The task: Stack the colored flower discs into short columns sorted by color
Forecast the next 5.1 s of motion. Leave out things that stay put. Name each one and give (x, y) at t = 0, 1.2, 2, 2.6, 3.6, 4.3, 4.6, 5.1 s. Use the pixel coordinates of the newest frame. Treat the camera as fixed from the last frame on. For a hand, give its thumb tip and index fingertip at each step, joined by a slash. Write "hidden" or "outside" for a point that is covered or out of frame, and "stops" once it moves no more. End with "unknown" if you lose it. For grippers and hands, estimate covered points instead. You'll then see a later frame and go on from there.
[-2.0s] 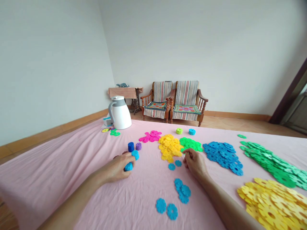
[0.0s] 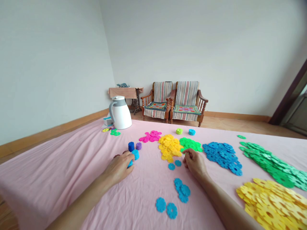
light blue flower disc: (178, 163) (171, 166) (135, 153) (128, 162) hidden hidden hidden hidden
light blue flower disc: (171, 167) (171, 167) (171, 167) (171, 167) (172, 166) (150, 160) (128, 157) (128, 162)
left hand: (131, 165)/(134, 163) (164, 179)/(166, 167) (139, 158)/(141, 154) (129, 166)/(133, 163) (174, 172)/(172, 166) (148, 165)/(152, 160) (127, 161)/(130, 157) (127, 164)/(130, 162)
right hand: (187, 154)/(183, 154) (172, 163)/(174, 162) (184, 157)/(185, 156) (188, 158)/(188, 158) stops

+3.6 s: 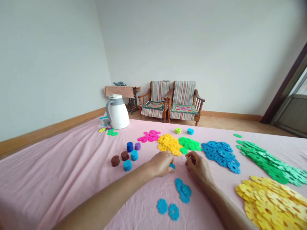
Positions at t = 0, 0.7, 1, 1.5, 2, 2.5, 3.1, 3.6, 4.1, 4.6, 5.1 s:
light blue flower disc: (172, 166) (150, 160) (127, 158) (127, 164) hidden hidden hidden hidden hidden hidden hidden
light blue flower disc: (162, 206) (162, 206) (162, 206) (162, 206) (163, 205) (150, 182) (127, 162) (127, 163) (127, 162) hidden hidden
light blue flower disc: (174, 212) (174, 212) (174, 212) (174, 212) (174, 212) (174, 212) (174, 212) (174, 212) (174, 212) (174, 212) (169, 200)
left hand: (174, 172)/(172, 166) (148, 166)/(152, 161) (126, 162)/(129, 158) (126, 166)/(129, 163) (162, 218)/(165, 204) (146, 189)/(150, 185) (126, 165)/(129, 163) (125, 169)/(132, 163) (127, 167)/(132, 163) (168, 219)/(172, 203) (166, 209)/(170, 200)

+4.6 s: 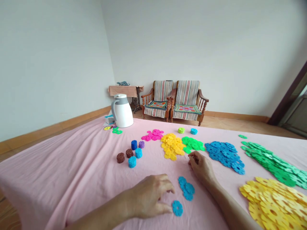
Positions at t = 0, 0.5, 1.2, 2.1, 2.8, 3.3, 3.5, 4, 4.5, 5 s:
light blue flower disc: (177, 208) (172, 196) (133, 159) (132, 160) (132, 161) hidden hidden hidden hidden hidden
light blue flower disc: (184, 186) (184, 186) (184, 186) (184, 186) (184, 186) (184, 186) (183, 185) (150, 159) (133, 159) (133, 160)
left hand: (171, 214)/(176, 199) (170, 204)/(173, 196) (131, 161)/(134, 158) (131, 165)/(140, 162) (132, 166)/(139, 161) (181, 197)/(186, 187) (185, 194)/(185, 188) (146, 165)/(150, 161) (130, 162)/(134, 159) (127, 169)/(131, 167)
right hand: (192, 158)/(189, 158) (192, 158)/(189, 158) (192, 158)/(189, 158) (192, 159)/(189, 158) (192, 158)/(189, 158) (192, 158)/(189, 158) (192, 158)/(189, 158) (192, 159)/(189, 158) (192, 159)/(189, 158) (172, 166)/(166, 165)

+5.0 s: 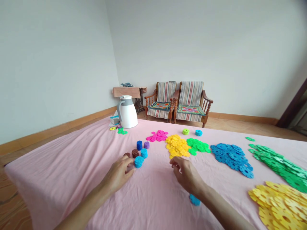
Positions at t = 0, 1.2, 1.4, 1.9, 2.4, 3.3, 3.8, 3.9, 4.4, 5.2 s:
light blue flower disc: (188, 183) (188, 183) (188, 183) (188, 183) (188, 183) (188, 183) (188, 184) (188, 183) (184, 184) (180, 185)
left hand: (133, 169)/(137, 167) (134, 167)/(137, 168) (134, 167)/(133, 166) (138, 166)/(144, 155) (140, 164)/(146, 158) (148, 169)/(153, 161) (192, 194)/(191, 186) (192, 194)/(191, 186) (185, 192)/(186, 185) (179, 191)/(180, 182)
right hand: (177, 167)/(171, 166) (147, 167)/(143, 167) (154, 168)/(149, 167) (195, 164)/(192, 163) (197, 165)/(192, 165) (197, 165)/(192, 164) stops

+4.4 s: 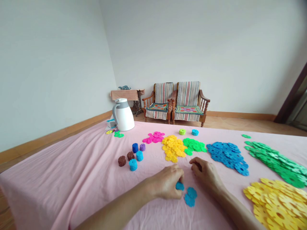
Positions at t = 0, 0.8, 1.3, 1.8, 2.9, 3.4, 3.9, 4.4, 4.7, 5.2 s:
light blue flower disc: (179, 186) (175, 186) (139, 147) (139, 152) stops
light blue flower disc: (192, 193) (192, 193) (192, 193) (192, 193) (192, 192) (148, 161) (133, 161) stops
left hand: (181, 194)/(182, 186) (174, 193)/(175, 184) (139, 151)/(141, 147) (138, 155)/(140, 153) (192, 200)/(191, 193) (148, 165)/(149, 161) (131, 164)/(133, 161) (131, 165)/(135, 160) (138, 165)/(140, 161) (199, 219)/(195, 203)

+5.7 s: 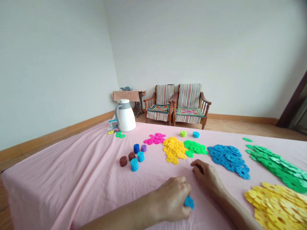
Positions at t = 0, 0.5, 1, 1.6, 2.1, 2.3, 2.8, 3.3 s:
light blue flower disc: (189, 202) (139, 155) (134, 160) stops
left hand: (188, 209)/(188, 203) (137, 159)/(140, 157) (133, 163)/(135, 160) (133, 166)/(137, 161) (133, 165)/(136, 161) (146, 166)/(146, 163) (170, 163)/(171, 153) (171, 151)/(168, 143)

